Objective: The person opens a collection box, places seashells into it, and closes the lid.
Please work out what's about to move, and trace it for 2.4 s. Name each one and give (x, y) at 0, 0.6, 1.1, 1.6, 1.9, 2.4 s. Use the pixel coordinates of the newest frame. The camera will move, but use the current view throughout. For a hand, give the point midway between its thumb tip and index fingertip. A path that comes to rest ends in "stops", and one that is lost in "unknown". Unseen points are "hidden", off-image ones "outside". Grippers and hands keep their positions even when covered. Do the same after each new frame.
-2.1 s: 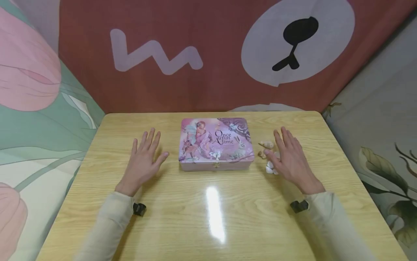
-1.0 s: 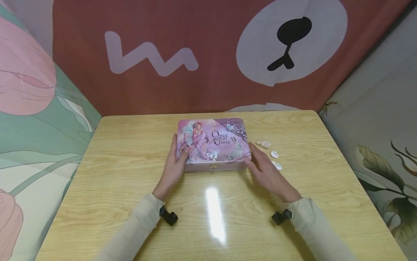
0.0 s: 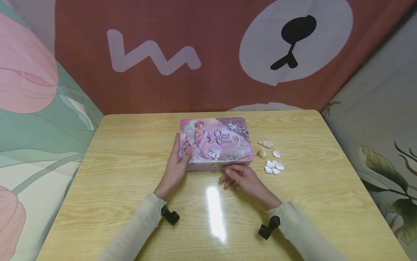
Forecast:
left hand: (186, 139) (188, 147) (189, 149) (187, 144) (187, 140) (186, 138)
right hand: (226, 171) (220, 173) (220, 173) (220, 172) (230, 168) (260, 142)

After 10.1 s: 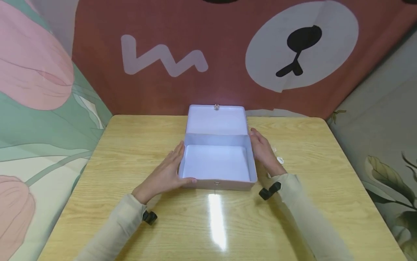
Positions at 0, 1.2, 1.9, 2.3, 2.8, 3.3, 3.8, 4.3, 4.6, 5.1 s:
small white seashell: (281, 160) (280, 159) (284, 158) (280, 150) (262, 140) (241, 140) (227, 149) (187, 162) stops
right hand: (254, 129) (278, 160) (284, 159) (280, 150) (262, 139) (242, 139) (230, 145) (233, 144) (240, 139) (265, 134)

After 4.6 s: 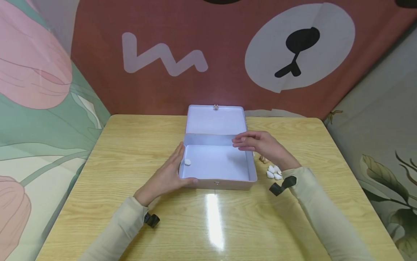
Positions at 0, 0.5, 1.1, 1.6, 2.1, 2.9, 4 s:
small white seashell: (282, 172) (282, 172) (282, 172) (282, 172) (282, 172) (286, 167) (277, 143)
right hand: (239, 139) (264, 133) (285, 152) (286, 166) (282, 171) (287, 166) (280, 141)

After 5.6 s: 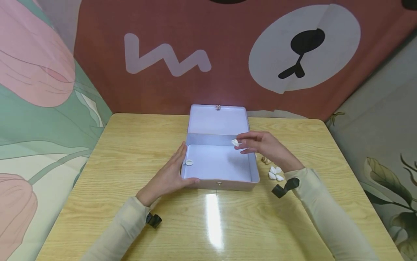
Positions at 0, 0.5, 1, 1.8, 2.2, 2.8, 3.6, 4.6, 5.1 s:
small white seashell: (235, 142) (222, 149) stops
small white seashell: (278, 170) (278, 170) (278, 170) (278, 170) (278, 170) (278, 170) (278, 169) (278, 151) (266, 144)
right hand: (240, 140) (246, 139) (258, 137) (287, 147) (288, 160) (279, 172) (279, 171) (280, 147) (266, 141)

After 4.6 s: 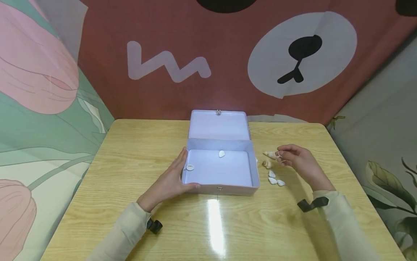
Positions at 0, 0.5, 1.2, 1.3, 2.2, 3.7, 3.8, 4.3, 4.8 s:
small white seashell: (278, 155) (265, 148) (248, 147) (245, 148) (240, 172) stops
right hand: (280, 151) (266, 145) (248, 145) (245, 146) (242, 147) (278, 151) (279, 153) (278, 158) (272, 163)

